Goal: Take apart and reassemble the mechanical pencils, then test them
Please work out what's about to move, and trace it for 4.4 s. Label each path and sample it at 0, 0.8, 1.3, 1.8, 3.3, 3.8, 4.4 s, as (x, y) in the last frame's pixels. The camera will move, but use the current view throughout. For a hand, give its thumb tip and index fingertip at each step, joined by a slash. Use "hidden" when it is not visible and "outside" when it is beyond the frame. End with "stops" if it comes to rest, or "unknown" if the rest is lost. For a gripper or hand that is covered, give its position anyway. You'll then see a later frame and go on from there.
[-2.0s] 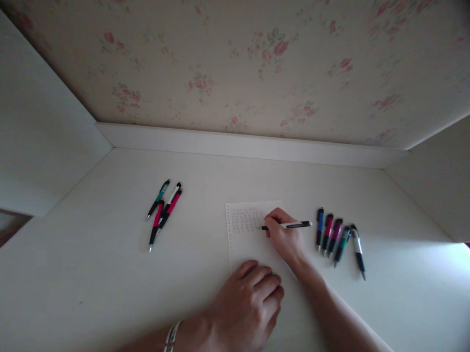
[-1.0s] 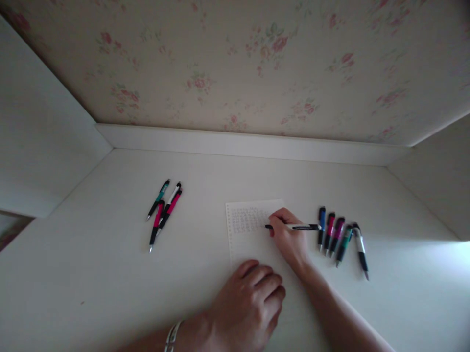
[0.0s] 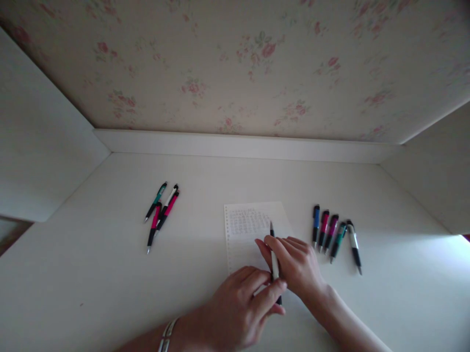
white pen with black grip: (275, 264) (307, 217) (314, 222) (315, 226) stops
pink pen with black clip: (170, 204) (170, 204) (170, 204) (176, 196) (242, 239) (238, 246) (234, 244)
small silver pen tip cone: (156, 232) (156, 232) (156, 232) hidden (280, 237) (279, 246) (275, 239)
black rubber grip sleeve: (161, 223) (161, 223) (161, 223) hidden (267, 238) (264, 247) (262, 240)
left hand: (281, 308)/(286, 285) (285, 322)/(284, 277) (276, 298)/(283, 286) (204, 208)/(204, 210) (255, 243)/(247, 237) (255, 245)/(254, 261) (251, 241)/(254, 255)
right hand: (261, 244)/(264, 250) (300, 231)/(303, 213) (310, 231)/(304, 225) (303, 236)/(298, 231) (272, 240)/(266, 238) (272, 249)/(267, 246) (273, 249)/(267, 238)

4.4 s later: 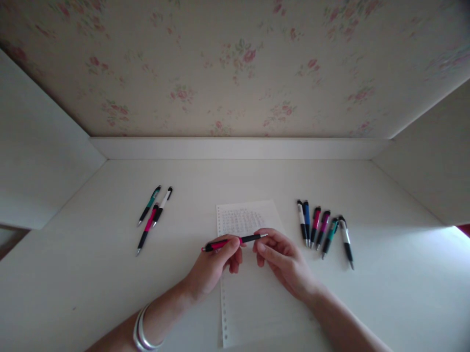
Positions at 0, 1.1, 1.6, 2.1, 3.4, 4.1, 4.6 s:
pink pen with black clip: (226, 243) (234, 247) (241, 253) (240, 257) (236, 259) (235, 254) (234, 248)
small silver pen tip cone: (264, 236) (272, 242) (276, 237) (268, 240) (264, 243) (271, 234) (263, 234)
black rubber grip sleeve: (251, 238) (259, 243) (264, 242) (258, 246) (255, 248) (251, 241) (246, 233)
left hand: (239, 238)/(243, 253) (248, 249)/(248, 261) (246, 266)/(249, 236) (253, 258)/(253, 258) (249, 248)/(238, 273) (245, 243)/(242, 266) (242, 242)/(244, 248)
right hand: (260, 245)/(256, 236) (261, 249)/(260, 244) (271, 239)/(265, 239) (267, 237)/(265, 250) (268, 240)/(263, 243) (269, 238)/(264, 236) (254, 249)/(247, 246)

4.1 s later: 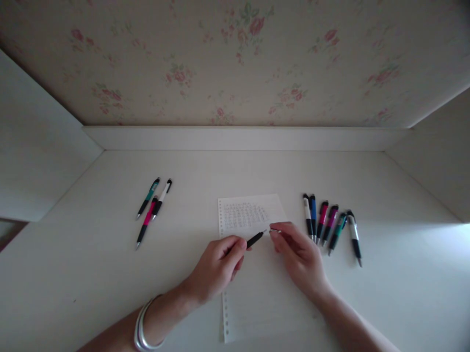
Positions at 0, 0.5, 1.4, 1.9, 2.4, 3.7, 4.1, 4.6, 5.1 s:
pink pen with black clip: (236, 251) (236, 244) (242, 262) (244, 259) (245, 260) (253, 259) stops
small silver pen tip cone: (276, 231) (268, 231) (253, 230) stops
black rubber grip sleeve: (255, 239) (249, 230) (268, 235) (263, 234) (257, 234) stops
black pen front barrel: hidden hidden (259, 249) (257, 246) (257, 246) (266, 241) stops
left hand: (247, 239)/(244, 262) (244, 238)/(246, 243) (256, 258)/(256, 268) (253, 254)/(253, 267) (259, 262)/(252, 261) (255, 255)/(251, 281) stops
right hand: (273, 234)/(268, 232) (256, 244)/(249, 241) (267, 238)/(270, 257) (261, 238)/(268, 253) (260, 242)/(261, 255) (268, 244)/(262, 238) (267, 245)/(263, 233) (267, 244)/(266, 234) (267, 244)/(268, 224)

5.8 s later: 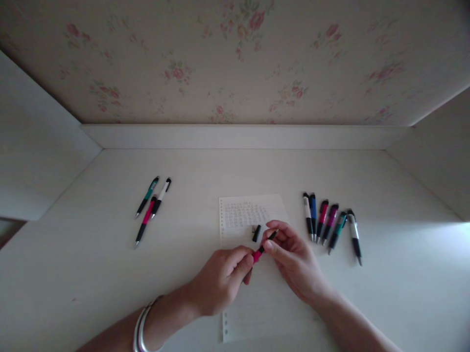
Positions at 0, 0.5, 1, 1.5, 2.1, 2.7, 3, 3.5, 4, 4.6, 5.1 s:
black pen front barrel: (267, 242) (267, 242) (267, 242) (269, 240) (270, 237) (289, 225) (266, 235) stops
left hand: (255, 255)/(249, 280) (254, 254)/(249, 279) (256, 256)/(250, 278) (255, 256)/(251, 278) (255, 255)/(250, 278) (254, 255)/(250, 277) (255, 255)/(250, 277) (258, 260)/(258, 268) (258, 264)/(263, 258) (255, 264)/(260, 267) (254, 260)/(257, 267)
right hand: (268, 243)/(270, 224) (269, 241)/(270, 224) (269, 241)/(267, 222) (265, 246)/(267, 225) (270, 240)/(270, 218) (286, 223)/(290, 213) (267, 234)/(268, 225) (271, 235)/(267, 239) (277, 232)/(272, 235) (279, 232)/(272, 234) (269, 233)/(268, 237)

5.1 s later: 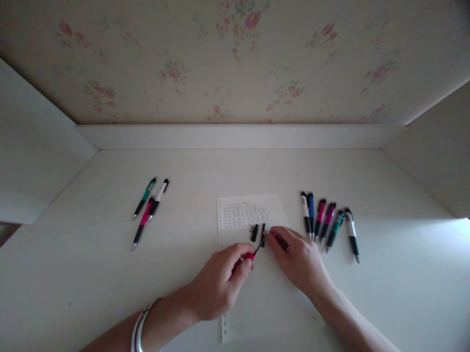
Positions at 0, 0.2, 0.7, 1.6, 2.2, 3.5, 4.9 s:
pink pen with black clip: (249, 258) (248, 258) (250, 257) (249, 261) (248, 247) (238, 237) (238, 237)
thin black pen refill: (258, 247) (258, 246) (272, 233) (267, 229) stops
left hand: (252, 259)/(255, 266) (253, 259)/(255, 264) (254, 260)/(258, 260) (258, 268)/(250, 262) (244, 257)/(247, 247) (257, 287)/(244, 298) (257, 283)/(245, 294)
right hand: (267, 232)/(266, 236) (271, 234)/(269, 236) (277, 242)/(266, 233) (253, 255)/(250, 262) (263, 241)/(258, 242) (284, 221)/(286, 235) (278, 225)/(279, 235)

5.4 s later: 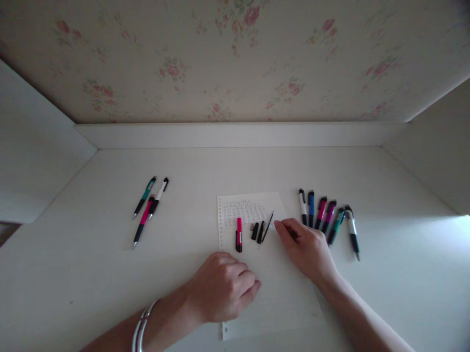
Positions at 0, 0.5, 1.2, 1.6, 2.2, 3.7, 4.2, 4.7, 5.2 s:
pink pen with black clip: (239, 235) (239, 235) (239, 235) (239, 232) (236, 232) (251, 247) stops
small metal spring: hidden hidden hidden hidden hidden (269, 239) (269, 242) (268, 246) (265, 248)
left hand: (258, 281)/(246, 292) (258, 280)/(246, 291) (259, 279)/(245, 293) (246, 255)/(249, 248) (233, 244)/(239, 234) (245, 253)/(252, 246) stops
right hand: (278, 223)/(279, 233) (277, 223)/(279, 232) (282, 220)/(279, 229) (284, 223)/(282, 234) (273, 231)/(271, 224) (270, 242)/(269, 239) (269, 247)/(268, 244) (268, 250)/(269, 250) (267, 253)/(265, 249)

